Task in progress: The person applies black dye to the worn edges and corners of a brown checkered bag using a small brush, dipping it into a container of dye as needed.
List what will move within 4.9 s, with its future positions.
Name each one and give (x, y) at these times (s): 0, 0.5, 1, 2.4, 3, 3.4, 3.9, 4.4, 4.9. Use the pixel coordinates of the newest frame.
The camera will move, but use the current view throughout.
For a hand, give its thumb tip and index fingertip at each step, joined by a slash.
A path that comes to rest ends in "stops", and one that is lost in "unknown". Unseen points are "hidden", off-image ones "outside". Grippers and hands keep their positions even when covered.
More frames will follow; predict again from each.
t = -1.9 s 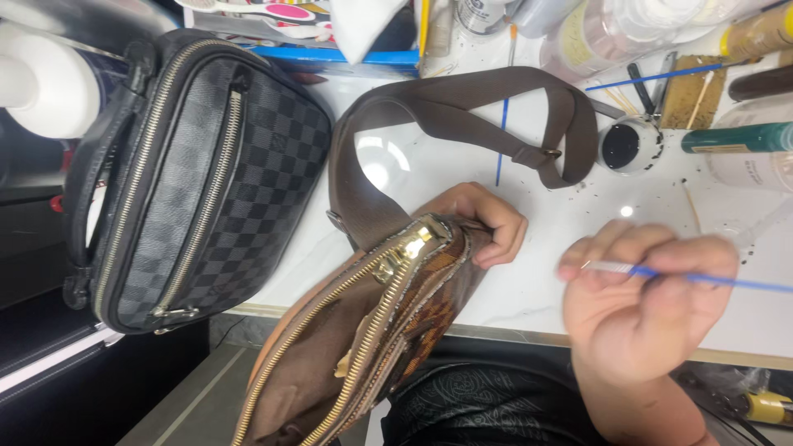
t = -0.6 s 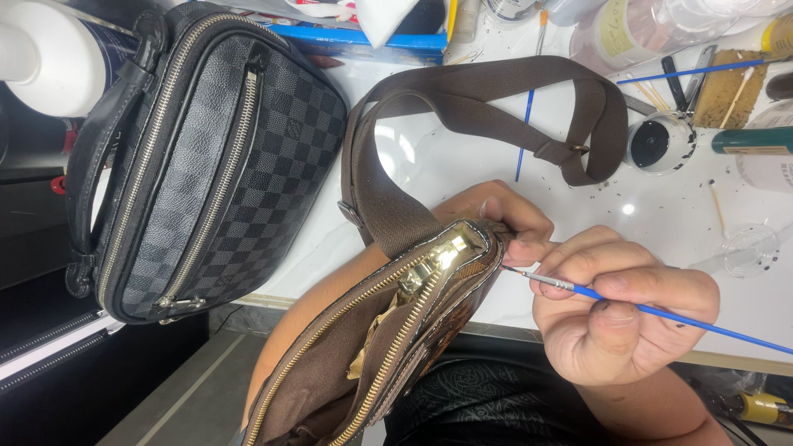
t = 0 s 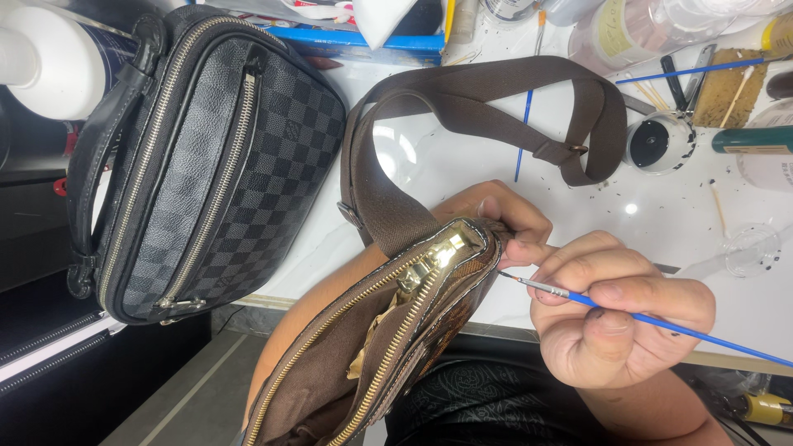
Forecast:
brown checkered shoulder bag: (387, 337) (386, 338) (386, 337) (389, 315) (381, 325) (381, 331) stops
thin blue paintbrush: (642, 317) (640, 322) (639, 330) (786, 211) (762, 227) (643, 323) (631, 326) (629, 329) (624, 338)
left hand: (479, 205)/(490, 257) (477, 205)/(491, 251) (478, 208)/(493, 252) (472, 211)/(487, 256) (461, 233)/(481, 256) (482, 227)/(488, 256) (492, 223)/(494, 254) (476, 204)/(494, 256) (487, 223)/(495, 254)
right hand: (616, 316)/(622, 281) (612, 317)/(621, 286) (610, 320)/(614, 289) (725, 187)/(733, 192) (744, 217)/(740, 224) (615, 322)/(622, 297) (596, 312)/(606, 286) (590, 316)/(600, 289) (582, 324)/(594, 296)

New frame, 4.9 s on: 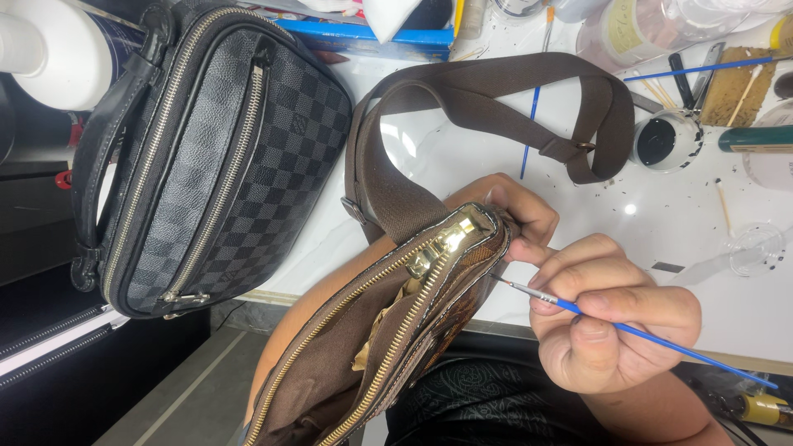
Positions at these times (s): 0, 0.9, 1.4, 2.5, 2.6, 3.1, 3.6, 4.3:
thin blue paintbrush: (634, 331) (626, 345) (620, 345) (610, 355) (609, 356) (604, 358) (596, 363) (595, 367)
right hand: (592, 317)/(604, 289) (581, 333)/(594, 298) (572, 329)/(586, 295) (563, 341)/(578, 306) (563, 344)/(578, 305) (559, 346)/(575, 309) (552, 348)/(564, 311) (553, 355)/(567, 318)

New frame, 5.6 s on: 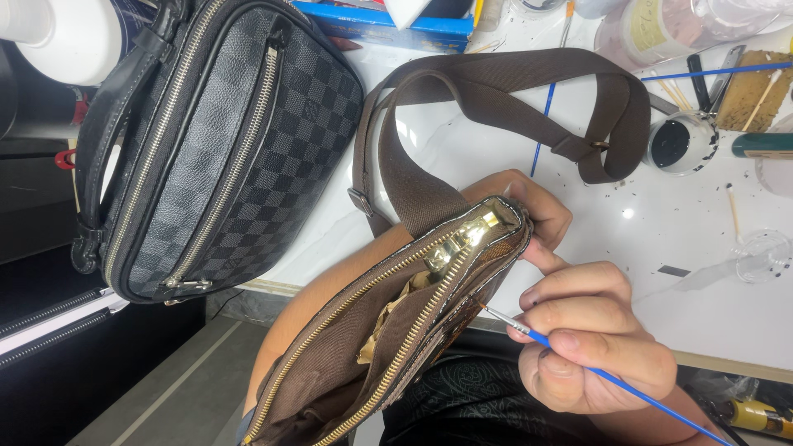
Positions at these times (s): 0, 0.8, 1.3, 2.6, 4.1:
brown checkered shoulder bag: (399, 320) (399, 319) (400, 319) (393, 320) (422, 304)
thin blue paintbrush: (602, 375) (599, 376) (599, 377) (747, 201) outside
left hand: (517, 219)/(516, 262) (524, 218)/(520, 263) (527, 215)/(520, 261) (523, 180)/(523, 245) (527, 130)/(521, 219)
right hand: (554, 354)/(569, 321) (549, 357)/(561, 319) (554, 360)/(568, 321) (748, 207)/(746, 201) (756, 194)/(752, 203)

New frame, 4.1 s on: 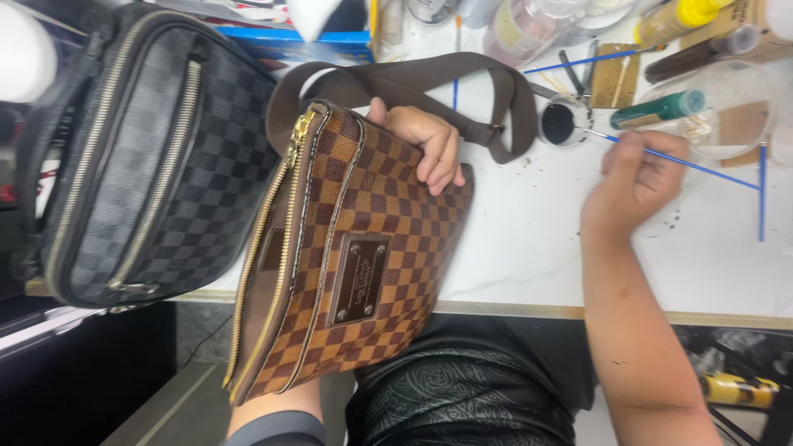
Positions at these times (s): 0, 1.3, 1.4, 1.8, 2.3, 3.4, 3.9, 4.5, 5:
thin blue paintbrush: (667, 157) (456, 219) (456, 223) (447, 222) (453, 222) (454, 222) (450, 228) stops
right hand: (630, 136)/(631, 146) (435, 223)/(427, 207) (435, 228)/(428, 210) (422, 228)/(417, 210) (432, 234)/(425, 208) (436, 231)/(428, 206) (427, 239)/(425, 209) (425, 240)/(428, 214) (423, 241)/(427, 216)

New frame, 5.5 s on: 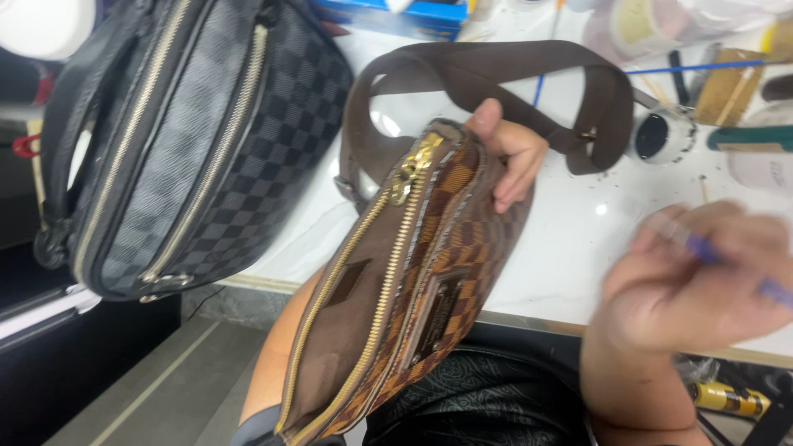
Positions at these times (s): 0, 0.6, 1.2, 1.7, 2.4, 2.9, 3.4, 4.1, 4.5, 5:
brown checkered shoulder bag: (409, 279) (428, 284) (444, 296) stops
thin blue paintbrush: (719, 258) (756, 179) (761, 236) (632, 294) (622, 313) (622, 315) (621, 319) (618, 339) (619, 346) (620, 356)
left hand: (476, 104)/(493, 194) (485, 106)/(493, 205) (515, 102)/(521, 207) (515, 90)/(518, 201) (512, 100)/(521, 198) (513, 100)/(525, 197) (512, 101)/(524, 197) (513, 99)/(527, 196) stops
right hand: (737, 285)/(720, 260) (710, 157)/(706, 172) (771, 235)/(722, 241) (626, 303)/(588, 280) (614, 318)/(587, 291) (612, 319)/(587, 296) (611, 321)/(586, 297) (604, 343)/(579, 305) (613, 349)/(591, 307) (608, 366)/(589, 321)

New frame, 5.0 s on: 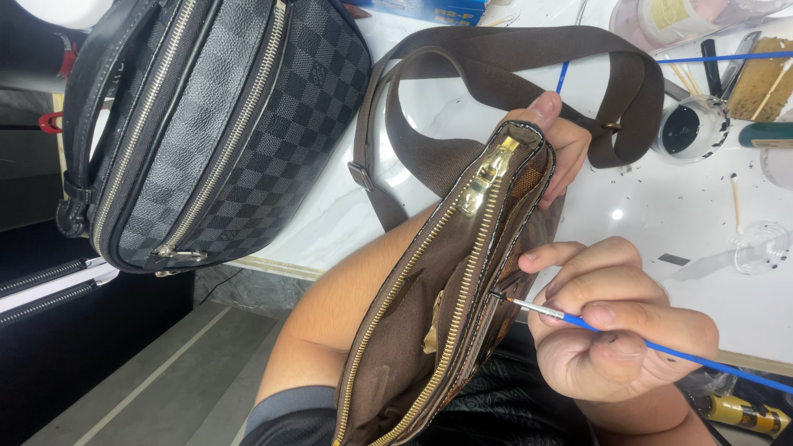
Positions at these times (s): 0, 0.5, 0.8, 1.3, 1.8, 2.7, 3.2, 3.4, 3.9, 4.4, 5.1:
thin blue paintbrush: (644, 343) (642, 352) (642, 352) (641, 358) (635, 364) (630, 365) (625, 363) (625, 366) (626, 372) stops
left hand: (540, 84)/(550, 182) (538, 83)/(548, 181) (539, 84)/(549, 183) (540, 84)/(549, 182) (537, 86)/(548, 180) (539, 85)/(550, 176) (533, 86)/(546, 176) (534, 86)/(546, 176) (536, 88)/(549, 175) (540, 99)/(546, 171) (532, 138)/(554, 167)
right hand: (633, 353)/(612, 309) (623, 354)/(605, 306) (630, 360)/(615, 310) (621, 366)/(606, 314) (597, 361)/(599, 317) (583, 354)/(593, 312) (557, 343)/(585, 310) (597, 369)/(595, 321) (601, 375)/(593, 327) (594, 374)/(588, 326) (595, 374)/(584, 327)

